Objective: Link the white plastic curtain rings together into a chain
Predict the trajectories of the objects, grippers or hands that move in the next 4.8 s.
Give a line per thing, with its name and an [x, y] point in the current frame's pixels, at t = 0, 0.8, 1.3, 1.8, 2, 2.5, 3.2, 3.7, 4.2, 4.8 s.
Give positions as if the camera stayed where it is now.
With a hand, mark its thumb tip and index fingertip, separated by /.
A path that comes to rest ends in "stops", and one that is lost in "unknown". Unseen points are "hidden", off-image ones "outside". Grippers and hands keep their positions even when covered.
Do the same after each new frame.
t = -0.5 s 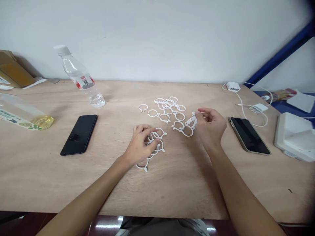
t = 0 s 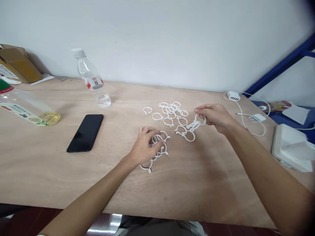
white plastic curtain ring: [200, 119] [162, 128] [162, 137] [160, 134] [160, 134] [159, 135] [158, 138] [158, 139] [160, 138] [159, 141]
white plastic curtain ring: [190, 136] hidden hidden hidden [191, 135] [191, 135] [191, 135] [191, 135] [193, 133] [177, 129]
left hand: [162, 141]/[164, 136] [158, 132]/[161, 132] [159, 133]/[156, 145] [160, 135]/[159, 138] [163, 138]/[162, 141] [162, 134]/[162, 132] [160, 134]/[155, 146] [159, 135]/[153, 146] [161, 135]/[159, 143] [156, 136]/[162, 136]
right hand: [194, 111]/[195, 111] [167, 126]/[169, 122] [168, 129]/[162, 130] [169, 127]/[165, 131] [167, 128]/[165, 134] [167, 127]/[166, 135] [163, 131]/[163, 141] [190, 128]/[187, 126] [194, 130]/[191, 128] [172, 128]/[170, 132]

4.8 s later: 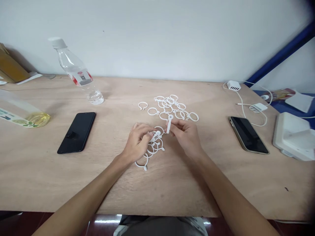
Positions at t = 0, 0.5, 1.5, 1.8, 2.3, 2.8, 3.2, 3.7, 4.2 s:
white plastic curtain ring: [169, 125] [157, 127] [153, 130] [154, 130] [151, 131] [152, 131] hidden hidden hidden
white plastic curtain ring: [178, 125] [178, 125] [178, 125] [178, 125] [178, 125] [180, 119] [169, 123] [153, 128] [152, 129]
left hand: [150, 132]/[158, 132] [156, 132]/[159, 126] [152, 130]/[158, 128] [151, 130]/[156, 130] [149, 129]/[155, 128] [149, 129]/[155, 128] [155, 135]/[159, 128] [154, 129]/[155, 140] [150, 127]/[147, 143]
right hand: [167, 123]/[166, 128] [158, 130]/[152, 129] [160, 124]/[160, 133] [159, 125]/[159, 135] [179, 126]/[175, 119] [177, 120]/[176, 116] [171, 121]/[175, 119] [159, 124]/[163, 130] [156, 132]/[152, 126]

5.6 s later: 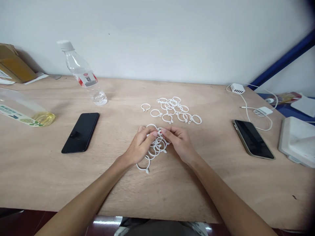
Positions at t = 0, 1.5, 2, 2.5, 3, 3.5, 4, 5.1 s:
white plastic curtain ring: [167, 118] [170, 118] [173, 125] [168, 124] [162, 123] [173, 120] [173, 121] [181, 126]
white plastic curtain ring: hidden hidden [180, 118] [173, 122] [166, 126] [178, 118] [178, 120] [182, 119]
left hand: [156, 131]/[160, 138] [156, 131]/[160, 136] [159, 133]/[161, 131] [159, 134]/[160, 130] [160, 135]/[161, 129] [160, 135]/[160, 129] [161, 136]/[160, 130] [161, 138]/[161, 130]
right hand: [161, 129]/[164, 138] [174, 122]/[171, 121] [185, 115]/[181, 117] unknown

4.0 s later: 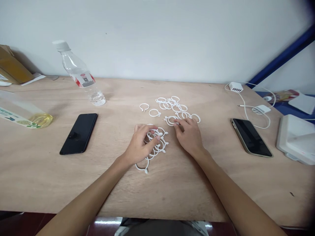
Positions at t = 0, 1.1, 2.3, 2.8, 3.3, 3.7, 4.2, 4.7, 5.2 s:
white plastic curtain ring: [171, 121] [180, 126] [170, 119] [157, 126] [156, 128] [156, 127] [154, 123] [156, 125] [156, 131]
white plastic curtain ring: [176, 120] [181, 119] [173, 120] [163, 126] [163, 126] [167, 125] [173, 118] [171, 115] [171, 115]
left hand: [159, 136]/[159, 130] [160, 137]/[159, 130] [156, 131]/[154, 120] [157, 133]/[159, 132] [159, 134]/[160, 138] [155, 131]/[159, 134] [153, 127]/[155, 132] [155, 128]/[157, 132] [157, 133]/[157, 131]
right hand: [176, 124]/[173, 121] [184, 119]/[179, 116] [178, 119]/[180, 117] [168, 126]/[167, 123] [168, 125]/[169, 123] [170, 125]/[172, 124] [180, 118]/[183, 117] [160, 133]/[159, 126] [165, 127]/[164, 138]

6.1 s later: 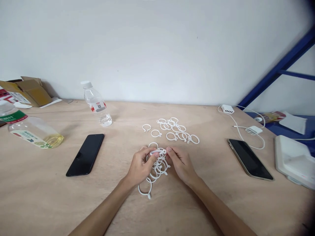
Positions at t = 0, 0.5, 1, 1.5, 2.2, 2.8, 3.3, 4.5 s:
white plastic curtain ring: [171, 136] [171, 138] [158, 148] [153, 151] [151, 154] [151, 155] [152, 158] hidden
white plastic curtain ring: [156, 133] [156, 133] [156, 133] [156, 133] [156, 133] [156, 133] [155, 134] [157, 158]
left hand: [157, 151]/[159, 152] [156, 151]/[156, 149] [159, 157]/[155, 138] [153, 153]/[154, 147] [152, 151]/[155, 158] [152, 154]/[154, 162] [154, 158]/[154, 162] [155, 154]/[155, 164]
right hand: [168, 147]/[167, 156] [174, 141]/[170, 141] [165, 142]/[163, 152] [162, 147]/[158, 151] [159, 150]/[162, 161] [159, 150]/[164, 161] [161, 135]/[160, 134] [162, 154]/[165, 163]

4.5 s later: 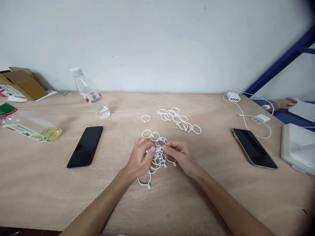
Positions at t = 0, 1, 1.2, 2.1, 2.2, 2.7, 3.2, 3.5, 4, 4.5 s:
white plastic curtain ring: [146, 119] [146, 119] [146, 119] [159, 142] [158, 143] [157, 145] [155, 144] [154, 143] hidden hidden
white plastic curtain ring: [196, 129] [196, 129] [196, 129] [196, 129] [196, 129] [196, 129] [196, 129] [198, 128] [172, 130] [155, 139]
left hand: [155, 146]/[155, 155] [156, 144]/[155, 152] [161, 149]/[159, 152] [161, 149]/[159, 138] [161, 150]/[159, 137] [161, 147]/[163, 145] [161, 147]/[160, 141] [160, 147]/[159, 136] [163, 150]/[162, 141] [152, 141]/[152, 148]
right hand: [162, 146]/[165, 154] [154, 124]/[150, 119] [151, 122]/[143, 118] [160, 140]/[157, 147] [160, 140]/[156, 146] [163, 138]/[162, 146] [180, 129]/[177, 131] [198, 133]/[199, 130] [176, 130]/[177, 135] [162, 142]/[161, 144]

